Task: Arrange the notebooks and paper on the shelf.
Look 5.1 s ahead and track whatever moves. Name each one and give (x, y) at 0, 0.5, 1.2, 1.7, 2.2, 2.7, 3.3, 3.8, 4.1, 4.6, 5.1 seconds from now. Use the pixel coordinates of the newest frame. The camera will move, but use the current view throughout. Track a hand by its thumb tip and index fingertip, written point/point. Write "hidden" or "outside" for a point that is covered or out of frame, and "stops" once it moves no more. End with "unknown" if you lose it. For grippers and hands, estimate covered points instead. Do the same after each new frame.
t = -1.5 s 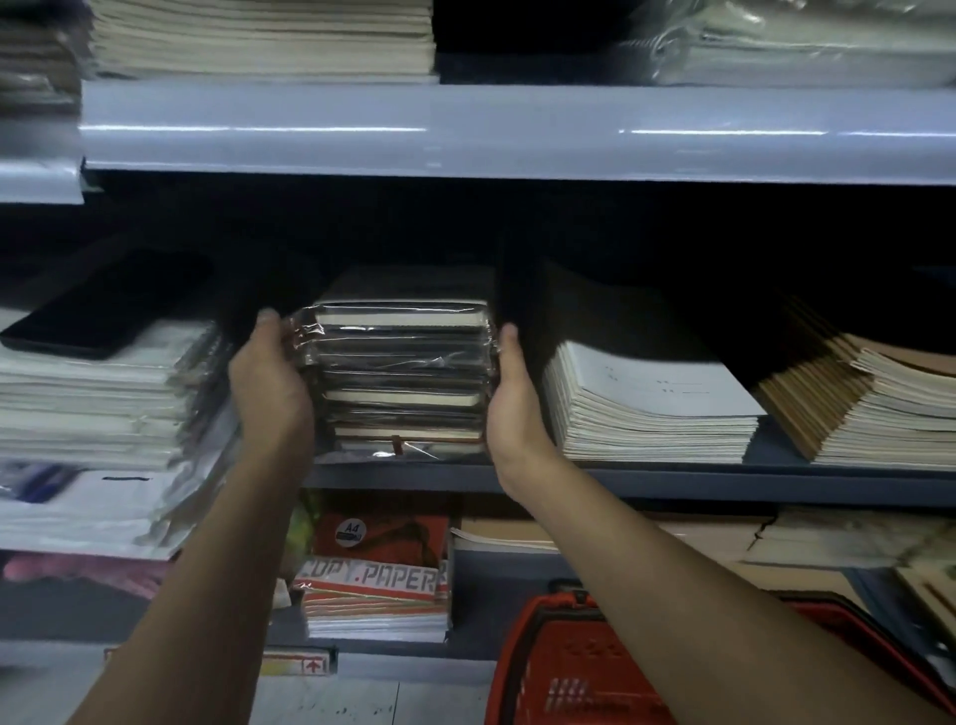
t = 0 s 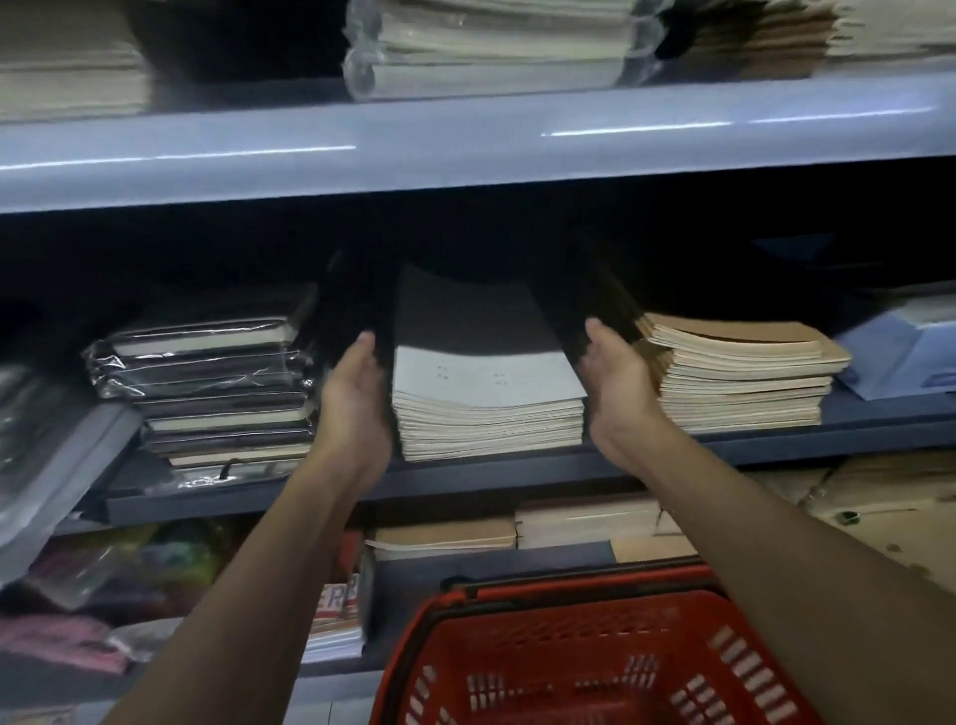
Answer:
stack of brown notebooks: (729, 363) (729, 363) (729, 363) (729, 363) (729, 363) (729, 363) (726, 352) (731, 351) (732, 352) (731, 351) (753, 352)
left hand: (372, 336)/(409, 345) (411, 350)/(444, 372) (405, 341)/(441, 358) (372, 388)/(399, 391) (417, 478)/(430, 484) (645, 328)/(616, 311) (638, 296)/(647, 306) (643, 315)/(675, 331) (644, 316)/(683, 341) (645, 313)/(679, 339) (656, 352)/(683, 351)
right hand: (582, 326)/(555, 330) (552, 318)/(530, 323) (560, 324)/(533, 332) (579, 390)/(562, 373) (697, 474)/(677, 482) (913, 359)/(883, 356) (807, 301)/(781, 323) (783, 315)/(774, 334) (781, 315)/(770, 332) (783, 314)/(767, 334) (845, 347)/(799, 354)

